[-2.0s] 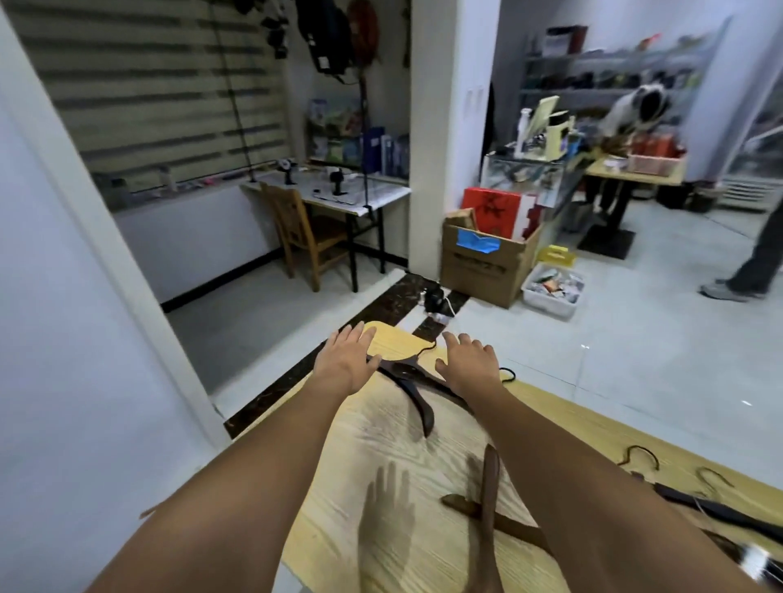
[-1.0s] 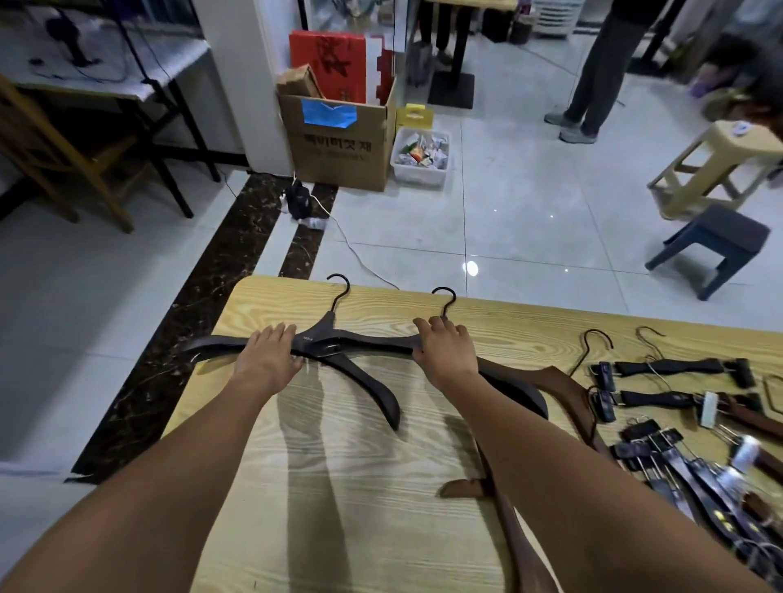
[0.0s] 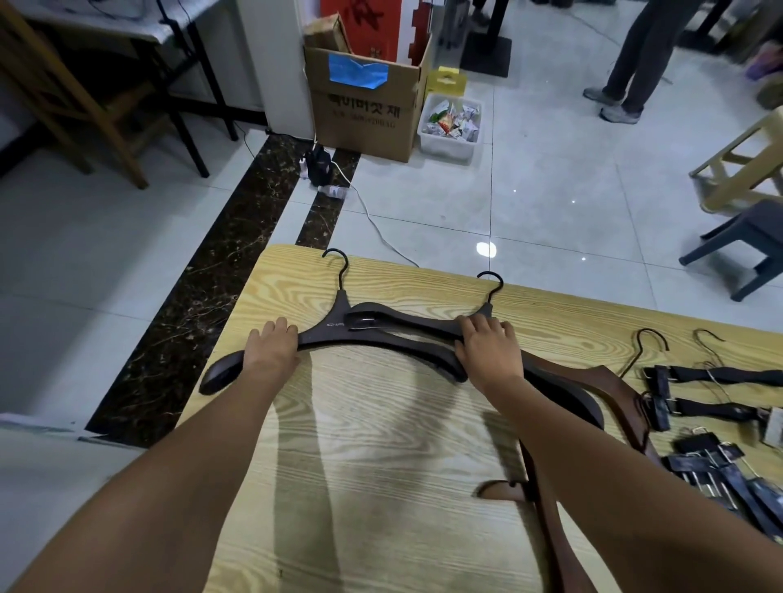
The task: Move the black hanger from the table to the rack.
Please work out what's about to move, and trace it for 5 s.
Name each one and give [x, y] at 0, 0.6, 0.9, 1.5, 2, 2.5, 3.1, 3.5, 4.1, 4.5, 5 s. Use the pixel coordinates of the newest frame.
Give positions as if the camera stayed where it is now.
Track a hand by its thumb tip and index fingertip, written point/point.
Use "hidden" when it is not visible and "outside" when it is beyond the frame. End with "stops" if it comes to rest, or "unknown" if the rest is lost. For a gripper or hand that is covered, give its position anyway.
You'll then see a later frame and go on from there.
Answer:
black plastic hanger: [333, 328] [336, 329] [333, 336] [359, 332] [331, 395] outside hidden hidden hidden hidden hidden
black plastic hanger: [478, 330] [481, 334] [496, 322] [556, 260] outside hidden hidden hidden hidden hidden hidden
left hand: [294, 350]/[289, 331] [286, 361]/[289, 349] [280, 368]/[281, 352] [311, 377]/[294, 368] [268, 511]/[231, 489] unknown
right hand: [457, 337]/[462, 315] [517, 378]/[516, 365] [525, 368]/[534, 352] [566, 311]/[576, 303] [667, 335]/[657, 309] outside unknown

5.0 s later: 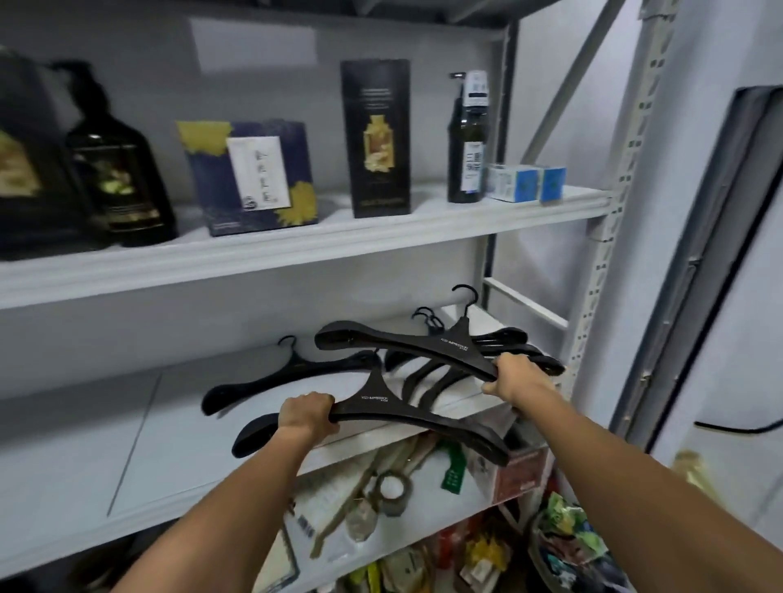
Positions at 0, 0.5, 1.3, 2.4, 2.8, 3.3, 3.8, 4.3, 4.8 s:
black plastic hanger: [374, 400] [281, 383] [291, 382] [288, 375] stops
black plastic hanger: [455, 345] [345, 327] [355, 313] [313, 344] [298, 392] stops
left hand: [337, 417]/[328, 410] [251, 411]/[242, 407] [256, 399]/[259, 400] [263, 399]/[264, 393] [256, 400]/[256, 383] [280, 418]/[261, 389] [275, 410]/[251, 387] [270, 392]/[255, 376] [296, 358]/[288, 336]
right hand: [484, 388]/[493, 383] [378, 362]/[387, 360] [383, 346]/[393, 343] [345, 368]/[352, 360] [341, 402]/[342, 395] [328, 417]/[331, 378] [319, 403]/[334, 368] [319, 396]/[333, 359] [344, 357]/[360, 327]

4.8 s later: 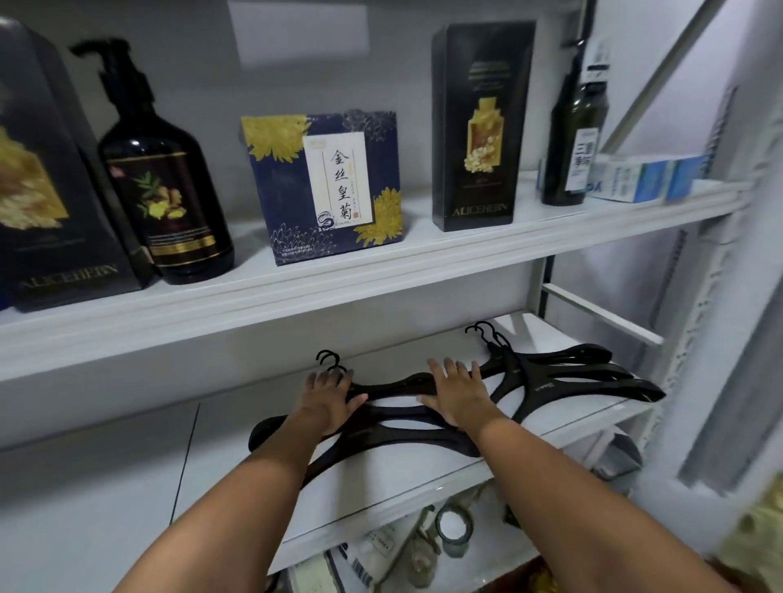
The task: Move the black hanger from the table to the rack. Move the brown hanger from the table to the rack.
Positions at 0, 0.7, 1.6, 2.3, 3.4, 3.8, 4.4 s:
left hand: [362, 393]/[349, 365] [585, 319]/[572, 306] outside unknown
right hand: [418, 392]/[431, 353] [687, 333]/[700, 307] unknown

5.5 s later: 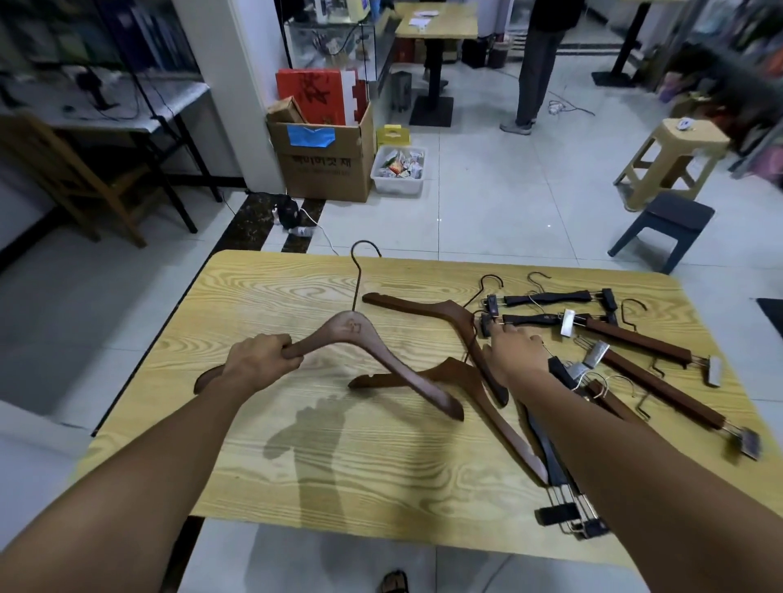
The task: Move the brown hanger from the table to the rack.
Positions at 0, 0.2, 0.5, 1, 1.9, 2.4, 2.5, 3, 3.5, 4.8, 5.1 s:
dark brown wooden hanger with rounded top: [351, 326] [360, 322] [369, 324] [359, 326] [320, 264] [261, 182] [241, 173] [180, 222] [101, 382] hidden hidden
brown wooden hanger with flat top: [455, 372] [455, 372] [456, 371] [454, 373] [442, 265] [434, 92] [428, 67] [294, 73] [108, 215] hidden hidden
left hand: [300, 355]/[288, 358] [315, 354]/[303, 358] [323, 354]/[312, 359] [314, 354]/[302, 359] [264, 294]/[243, 300] [205, 226]/[191, 233] [187, 222]/[173, 227] [123, 288]/[113, 299] [25, 487]/outside unknown
right hand: [489, 343]/[493, 326] [492, 374]/[491, 365] [489, 406]/[487, 384] [497, 408]/[491, 395] [470, 306]/[474, 290] [467, 157]/[469, 145] [464, 137]/[463, 128] [353, 140]/[363, 135] [193, 251]/[217, 239] unknown

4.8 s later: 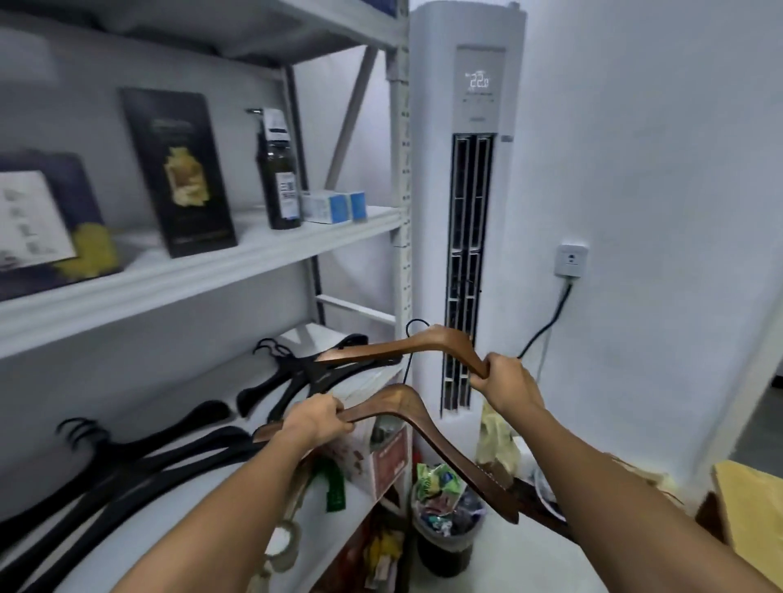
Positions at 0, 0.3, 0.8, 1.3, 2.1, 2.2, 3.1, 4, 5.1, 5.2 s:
dark brown wooden hanger with rounded top: [400, 400] [326, 415] [192, 504] [31, 589] outside outside outside outside stops
brown wooden hanger with flat top: [445, 337] [361, 350] [230, 420] [81, 475] outside outside outside outside outside outside
left hand: [354, 424]/[338, 427] [283, 451]/[267, 461] [124, 582]/outside outside outside outside outside outside outside outside
right hand: [476, 377]/[483, 378] [400, 388]/[409, 393] [281, 445]/[294, 441] [166, 488]/[191, 480] outside outside outside outside outside outside

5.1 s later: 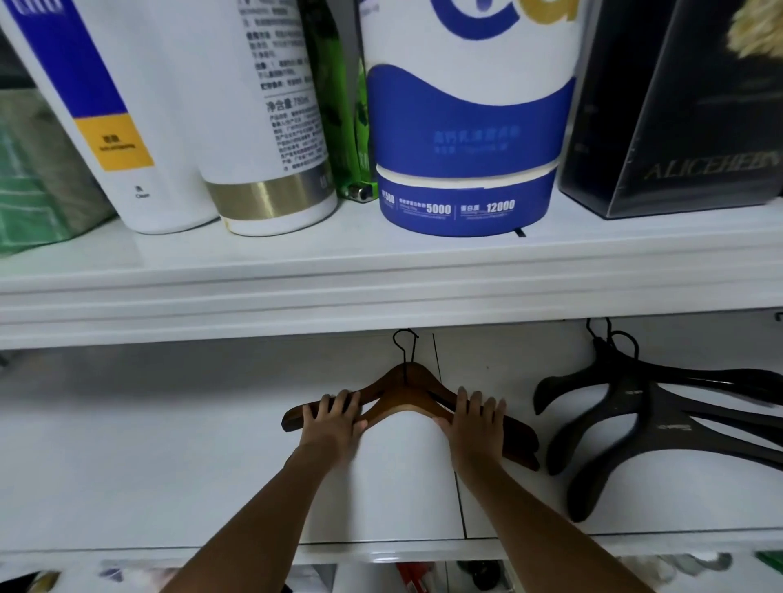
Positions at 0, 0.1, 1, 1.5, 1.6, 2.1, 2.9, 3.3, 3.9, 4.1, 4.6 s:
brown wooden hanger with flat top: [406, 397] [406, 398] [415, 423] [415, 423] [415, 423] hidden hidden hidden hidden hidden hidden
left hand: [361, 417]/[354, 387] [362, 418]/[354, 388] [416, 380]/[412, 352] [693, 420]/[672, 379] outside unknown
right hand: [438, 414]/[467, 386] [437, 414]/[465, 384] [496, 392]/[509, 349] outside outside unknown

